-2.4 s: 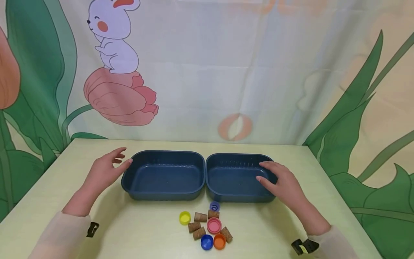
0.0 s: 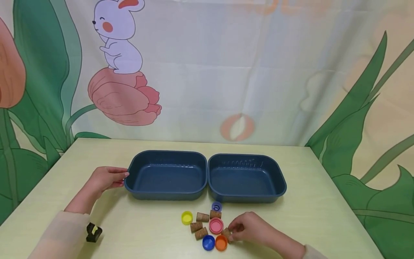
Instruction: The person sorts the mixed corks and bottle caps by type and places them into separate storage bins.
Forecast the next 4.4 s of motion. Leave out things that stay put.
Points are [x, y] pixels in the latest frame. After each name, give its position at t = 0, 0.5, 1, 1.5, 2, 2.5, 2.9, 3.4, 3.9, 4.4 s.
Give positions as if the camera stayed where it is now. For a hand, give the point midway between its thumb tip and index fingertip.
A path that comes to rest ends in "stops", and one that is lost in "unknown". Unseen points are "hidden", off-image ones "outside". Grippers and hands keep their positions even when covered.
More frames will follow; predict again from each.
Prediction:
brown cork: [228, 235] [228, 234] [230, 229] [234, 220] [237, 209] [238, 195] [239, 184] [239, 170] [236, 163] [232, 160]
right hand: [222, 225] [224, 226] [226, 220] [228, 212] [231, 202] [232, 189] [232, 179] [232, 166] [230, 159] [226, 157]

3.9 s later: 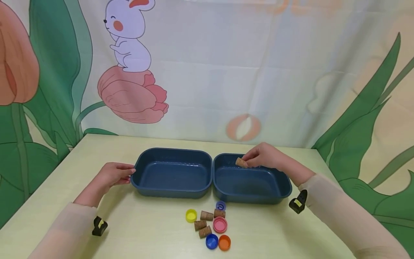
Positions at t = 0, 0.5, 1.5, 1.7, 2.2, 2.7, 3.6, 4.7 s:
brown cork: [241, 163] [237, 160] [231, 164] [230, 165] [228, 167] [228, 169] [229, 172] [229, 173]
right hand: [235, 159] [232, 156] [225, 160] [224, 160] [222, 161] [222, 163] [223, 167] [223, 167]

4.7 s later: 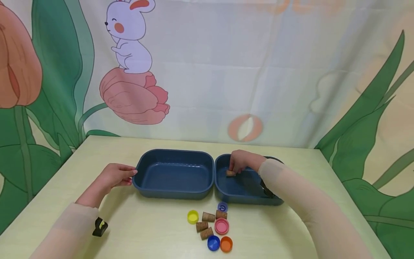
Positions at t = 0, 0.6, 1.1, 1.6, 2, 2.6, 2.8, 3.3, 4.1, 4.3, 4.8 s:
right hand: [225, 167] [227, 166] [228, 160] [230, 167] [229, 182] [223, 214] [223, 223] [221, 231] [220, 231] [220, 231] [222, 224]

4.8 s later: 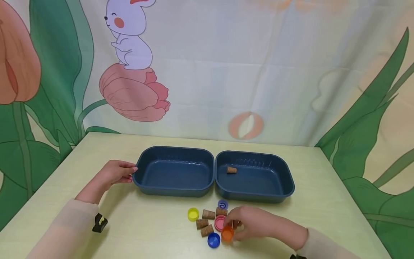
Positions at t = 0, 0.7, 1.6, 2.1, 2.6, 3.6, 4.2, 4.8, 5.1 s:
orange bottle cap: [227, 234] [214, 189] [195, 151] [183, 146] [177, 149] [170, 155] [169, 161] [170, 166] [171, 167]
right hand: [222, 222] [210, 183] [193, 148] [182, 144] [176, 146] [171, 153] [169, 157] [169, 161] [170, 162]

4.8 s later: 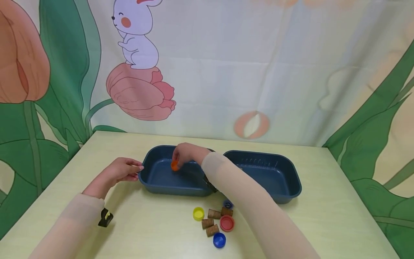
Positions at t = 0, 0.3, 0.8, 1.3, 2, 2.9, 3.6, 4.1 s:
right hand: [175, 160] [175, 161] [176, 159] [176, 161] [178, 164] [177, 153] [186, 137] [196, 153]

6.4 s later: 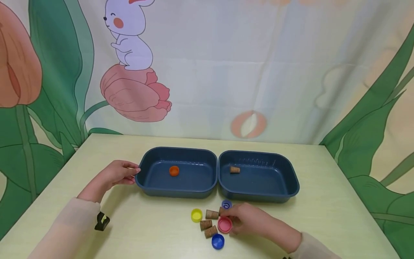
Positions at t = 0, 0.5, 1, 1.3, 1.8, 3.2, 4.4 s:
pink bottle cap: [224, 225] [226, 226] [226, 227] [227, 227] [230, 209] [205, 156] [185, 151]
right hand: [219, 215] [220, 216] [221, 217] [222, 215] [224, 201] [202, 153] [184, 149]

